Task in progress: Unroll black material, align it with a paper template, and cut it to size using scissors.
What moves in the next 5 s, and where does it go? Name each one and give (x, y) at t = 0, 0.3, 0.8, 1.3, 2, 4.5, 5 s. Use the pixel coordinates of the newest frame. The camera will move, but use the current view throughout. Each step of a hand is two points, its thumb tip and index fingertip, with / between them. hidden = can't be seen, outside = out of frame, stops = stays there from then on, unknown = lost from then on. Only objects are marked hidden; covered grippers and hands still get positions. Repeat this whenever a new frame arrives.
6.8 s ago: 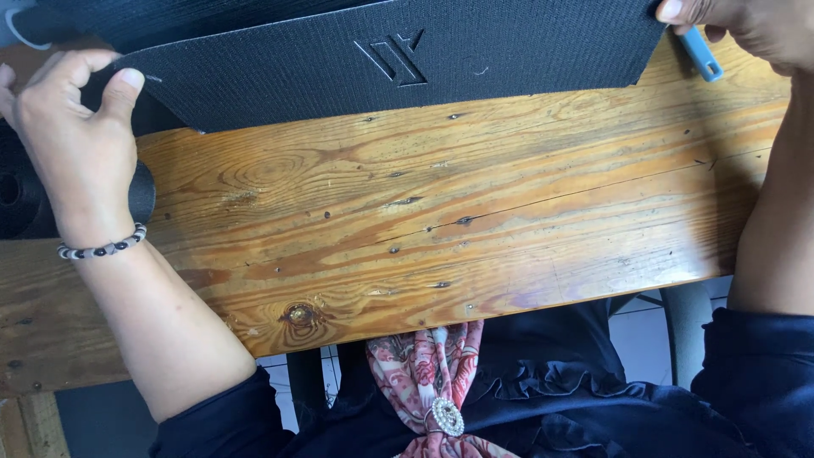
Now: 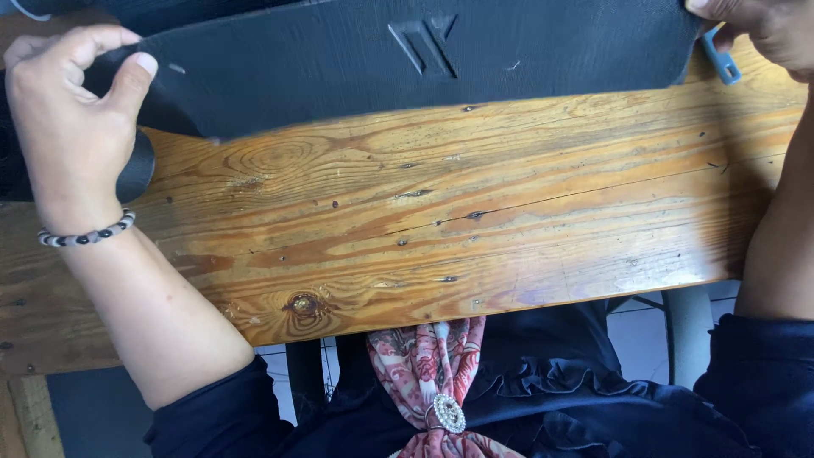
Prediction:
black template strip with logo: (426, 57) (431, 85) (483, 106) (515, 112) (523, 114) stops
roll of black material: (19, 159) (19, 159) (50, 225) (65, 228) (144, 196) (211, 193) (211, 193)
left hand: (142, 58)/(139, 39) (174, 82)/(173, 65) (248, 125)/(251, 115) (280, 123)/(286, 105) (297, 129)/(359, 109) (521, 168)/(562, 130) (524, 164)/(564, 127)

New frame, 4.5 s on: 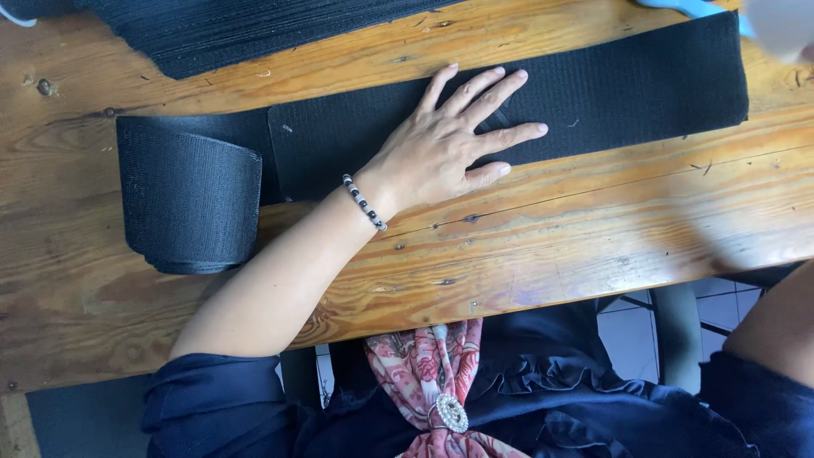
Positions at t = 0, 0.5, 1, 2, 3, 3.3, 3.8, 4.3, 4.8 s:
black template strip with logo: (509, 112) (509, 112) (509, 112) (509, 112) (498, 120) (500, 118) (532, 119) (543, 115) (562, 107)
roll of black material: (191, 197) (191, 197) (191, 197) (191, 197) (191, 197) (177, 195) (115, 165) (27, 202) (38, 200)
clear tape roll with green core: hidden (680, 92) (650, 101) stops
black-handled scissors: hidden hidden outside hidden (562, 2) (608, 6) (635, 12) (654, 8) (681, 12)
left hand: (508, 166)/(547, 128) (510, 161)/(549, 125) (506, 165)/(545, 127) (505, 164)/(543, 125) (509, 160)/(506, 89) (404, 139)/(386, 81) (258, 142)/(250, 103) (298, 135)/(282, 75) (408, 215)/(368, 96)

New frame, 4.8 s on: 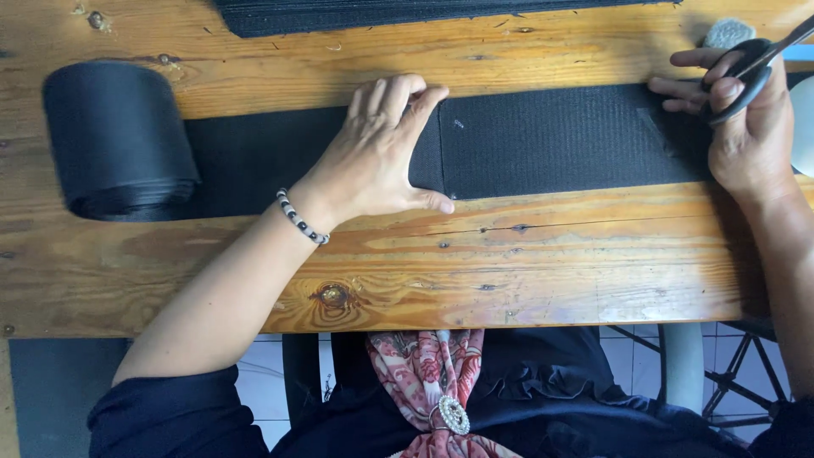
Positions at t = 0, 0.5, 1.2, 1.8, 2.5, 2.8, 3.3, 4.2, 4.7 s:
black template strip with logo: (642, 134) (641, 137) (649, 121) (675, 102) (707, 83) stops
roll of black material: (118, 140) (283, 103) (281, 71) stops
clear tape roll with green core: (805, 127) (805, 127) (805, 127) (805, 127) (805, 127) (805, 127) (805, 127) (811, 89) (801, 17)
black-handled scissors: (763, 61) (761, 60) (764, 66) (785, 49) (789, 48) (786, 50) (566, 71) (507, 85) (507, 85)
left hand: (459, 216)/(441, 90) (454, 205)/(444, 93) (462, 202)/(468, 110) (478, 203)/(482, 114) (485, 199)/(490, 110) (477, 196)/(484, 106) (434, 190)/(446, 104) (489, 193)/(524, 143) (478, 194)/(520, 151)
right hand: (726, 77)/(720, 74) (726, 81)/(719, 75) (732, 78)/(722, 75) (745, 74)/(738, 68) (743, 70)/(743, 65) (727, 74)/(736, 65) (607, 83)/(613, 43) (800, 63)/outside outside

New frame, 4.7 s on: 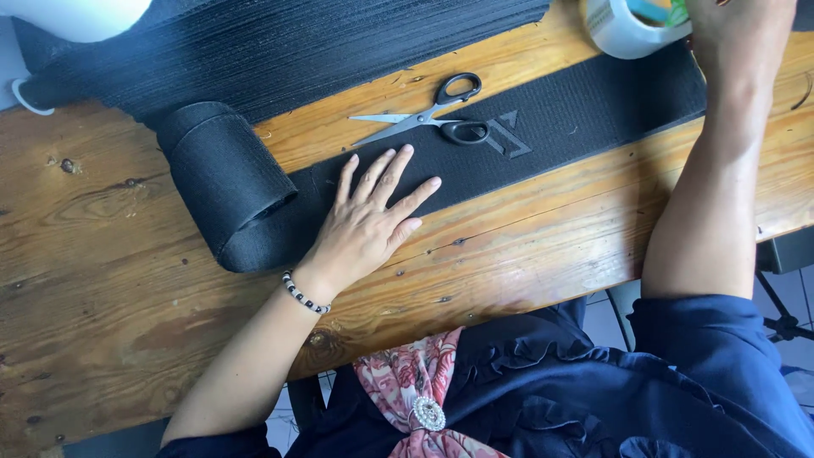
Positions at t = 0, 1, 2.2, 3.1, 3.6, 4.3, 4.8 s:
black template strip with logo: (515, 135) (515, 137) (503, 141) (491, 145) (489, 152) (466, 180) (429, 207)
roll of black material: (226, 181) (226, 181) (226, 181) (226, 181) (226, 181) (200, 203) (164, 229)
clear tape roll with green core: (636, 15) (590, 40) stops
left hand: (418, 223)/(439, 181) (416, 224)/(435, 184) (403, 219)/(428, 186) (405, 221)/(424, 184) (401, 226)/(386, 166) (375, 251)/(354, 177) (315, 253)/(300, 201)
right hand: (700, 7)/(708, 8) (678, 69)/(687, 78) (684, 73)/(693, 79) unknown

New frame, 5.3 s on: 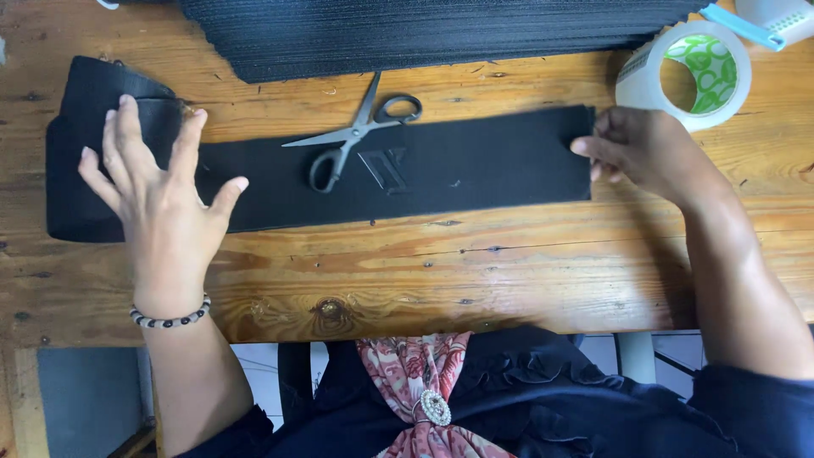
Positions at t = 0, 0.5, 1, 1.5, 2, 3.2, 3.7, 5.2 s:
black template strip with logo: (394, 170) (383, 162) stops
roll of black material: (112, 150) (135, 149) (141, 146) stops
left hand: (243, 178)/(200, 114) (316, 166)/(305, 118) (323, 183)/(314, 131) stops
right hand: (576, 145)/(599, 156) (561, 135)/(569, 141) (563, 135)/(571, 143) (562, 133)/(573, 146) (564, 137)/(572, 147) (561, 145)/(573, 164) (561, 145)/(571, 165) (559, 134)/(573, 165)

